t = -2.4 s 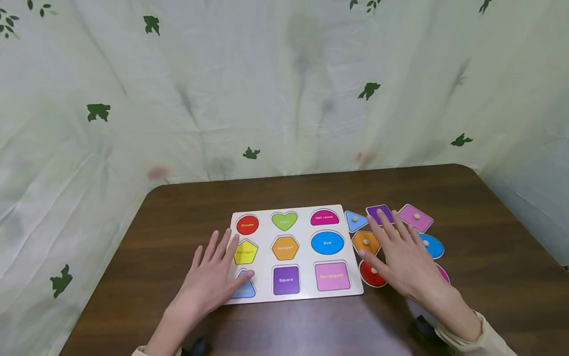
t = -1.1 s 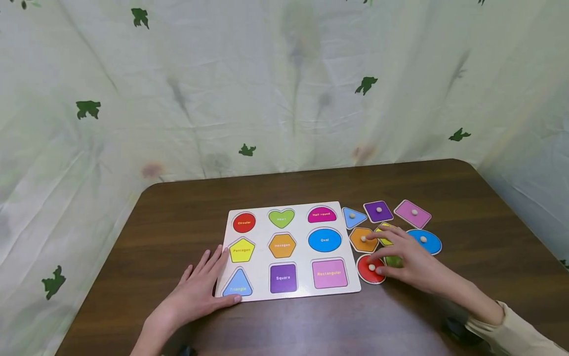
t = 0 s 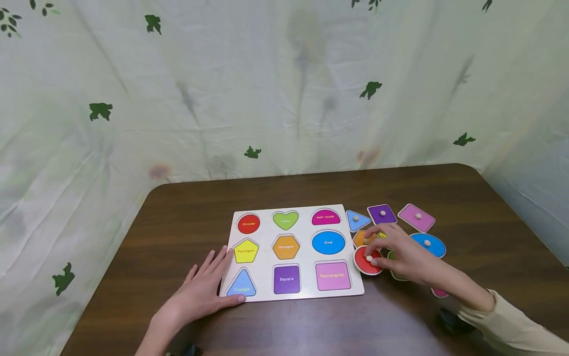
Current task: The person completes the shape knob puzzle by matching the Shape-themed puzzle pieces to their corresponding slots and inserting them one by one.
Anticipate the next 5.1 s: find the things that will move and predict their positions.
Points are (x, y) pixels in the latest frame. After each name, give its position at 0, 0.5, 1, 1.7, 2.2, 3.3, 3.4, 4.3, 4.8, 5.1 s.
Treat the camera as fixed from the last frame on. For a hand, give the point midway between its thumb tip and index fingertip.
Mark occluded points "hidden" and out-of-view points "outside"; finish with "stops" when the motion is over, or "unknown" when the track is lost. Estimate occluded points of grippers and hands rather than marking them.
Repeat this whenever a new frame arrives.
red circle puzzle piece: (368, 260) (347, 246) (326, 235) (304, 225) (286, 221) (256, 220) (253, 220) (247, 224) stops
right hand: (360, 261) (339, 249) (317, 237) (297, 226) (279, 222) (248, 218) (246, 218) (238, 223) (239, 222) (243, 219)

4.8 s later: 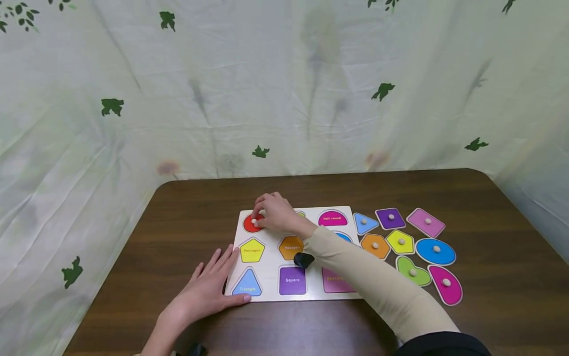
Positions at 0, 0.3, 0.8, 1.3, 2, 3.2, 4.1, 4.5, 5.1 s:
right hand: (246, 222) (249, 219) (259, 218) (275, 218) (304, 222) (374, 250) (399, 269) stops

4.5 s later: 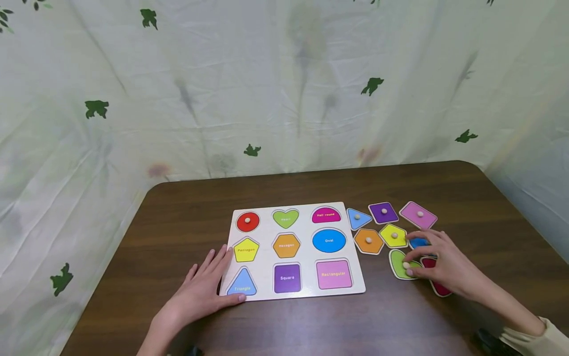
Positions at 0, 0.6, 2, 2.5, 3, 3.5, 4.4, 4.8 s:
green heart puzzle piece: (404, 265) (399, 266) (355, 241) (336, 228) (318, 220) (302, 216) (284, 218) (284, 218)
right hand: (395, 267) (393, 268) (347, 241) (329, 229) (311, 220) (295, 217) (277, 217) (277, 217)

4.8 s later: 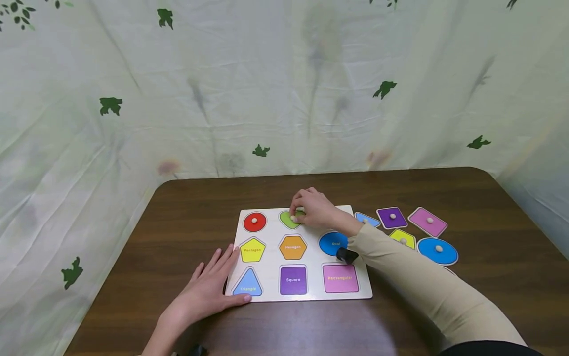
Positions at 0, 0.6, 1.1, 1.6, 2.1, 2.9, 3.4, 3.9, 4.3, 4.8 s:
right hand: (284, 219) (292, 215) (311, 215) (328, 217) (346, 219) (377, 229) (397, 239) (422, 263) (435, 276) (438, 284)

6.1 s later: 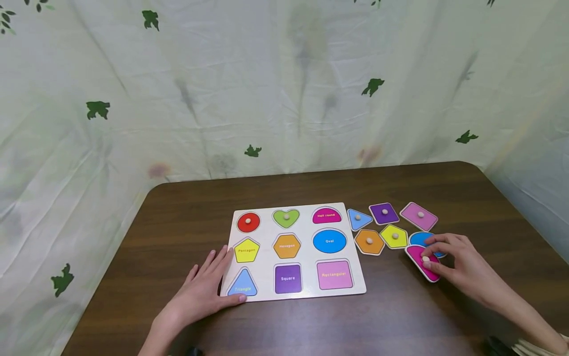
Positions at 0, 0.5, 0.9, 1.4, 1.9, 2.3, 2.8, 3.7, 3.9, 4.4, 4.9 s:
magenta half-round puzzle piece: (423, 263) (402, 250) (388, 239) (368, 225) (351, 218) (338, 212) (327, 213) stops
right hand: (415, 262) (395, 250) (381, 240) (361, 228) (344, 220) (331, 215) (319, 214) (316, 217) (317, 215) (341, 215) (358, 219)

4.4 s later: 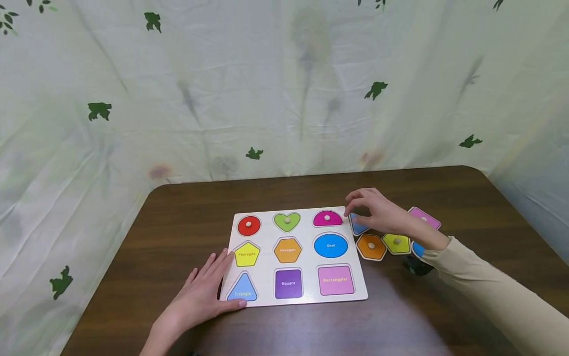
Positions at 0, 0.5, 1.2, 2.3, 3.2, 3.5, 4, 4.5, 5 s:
yellow pentagon puzzle piece: (397, 243) (397, 243) (397, 243) (398, 243) (379, 241) (369, 241) (352, 239) (337, 239) (324, 247)
right hand: (342, 219) (360, 224) (384, 240) (391, 242) (372, 237) (363, 238) (349, 235) (334, 237) (320, 245)

